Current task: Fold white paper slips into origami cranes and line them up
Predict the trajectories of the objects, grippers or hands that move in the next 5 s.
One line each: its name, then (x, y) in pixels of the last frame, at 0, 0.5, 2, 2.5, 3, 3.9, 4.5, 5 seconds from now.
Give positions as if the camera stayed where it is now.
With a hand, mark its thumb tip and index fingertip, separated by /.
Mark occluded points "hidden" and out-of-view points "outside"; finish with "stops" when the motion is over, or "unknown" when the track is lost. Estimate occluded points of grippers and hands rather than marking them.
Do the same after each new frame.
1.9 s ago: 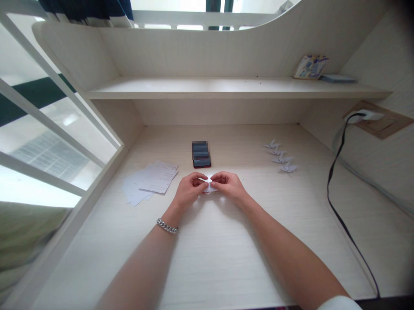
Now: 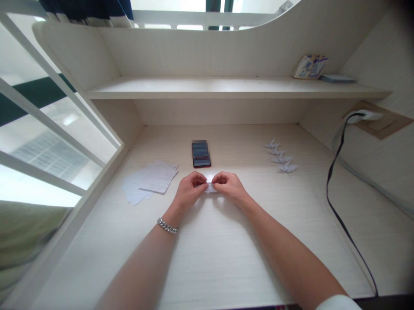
partly folded white paper crane: (210, 187) (210, 186) (206, 175) (211, 176) (208, 182) stops
left hand: (209, 186)/(206, 182) (209, 186)/(207, 181) (205, 178)/(203, 174) (208, 181)/(210, 176) (209, 182)/(208, 179) (207, 185)/(208, 183) (206, 184)/(207, 181) (208, 183)/(206, 179)
right hand: (215, 186)/(212, 184) (213, 185)/(211, 181) (210, 181)/(205, 177) (213, 176)/(210, 176) (211, 181)/(208, 184) stops

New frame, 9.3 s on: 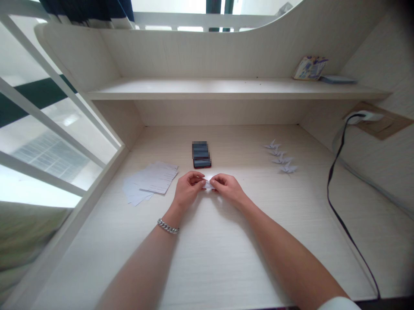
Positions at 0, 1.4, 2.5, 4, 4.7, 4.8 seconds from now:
partly folded white paper crane: (208, 184) (208, 184) (207, 176) (210, 173) stops
right hand: (211, 182)/(210, 185) (214, 186)/(210, 186) (210, 183)/(211, 180) (213, 176)/(214, 174) (212, 178)/(211, 178) (213, 177)/(211, 177)

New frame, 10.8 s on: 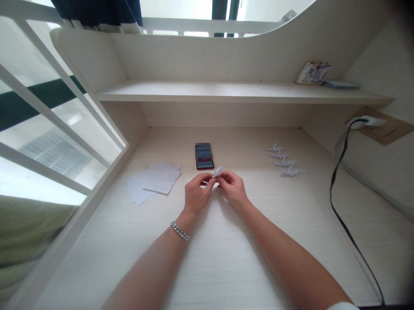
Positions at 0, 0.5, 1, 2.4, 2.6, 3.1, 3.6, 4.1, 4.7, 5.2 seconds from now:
partly folded white paper crane: (217, 174) (215, 176) (213, 177) (217, 185) (212, 181) (211, 176) (210, 175) (208, 175) (208, 173) (212, 176)
left hand: (216, 180)/(215, 176) (213, 180)/(214, 178) (212, 180)/(212, 177) (217, 185)/(216, 188) (214, 180)/(212, 181) (212, 179)/(211, 179) (210, 177)/(209, 177) (208, 175)/(206, 176) (208, 175)/(207, 176) (213, 179)/(211, 178)
right hand: (217, 177)/(216, 175) (216, 179)/(215, 176) (215, 180)/(214, 177) (220, 175)/(219, 178) (215, 180)/(213, 180) (212, 183)/(211, 182) (211, 185)/(211, 183) (212, 181)/(211, 184) (209, 185)/(211, 191) (214, 180)/(214, 183)

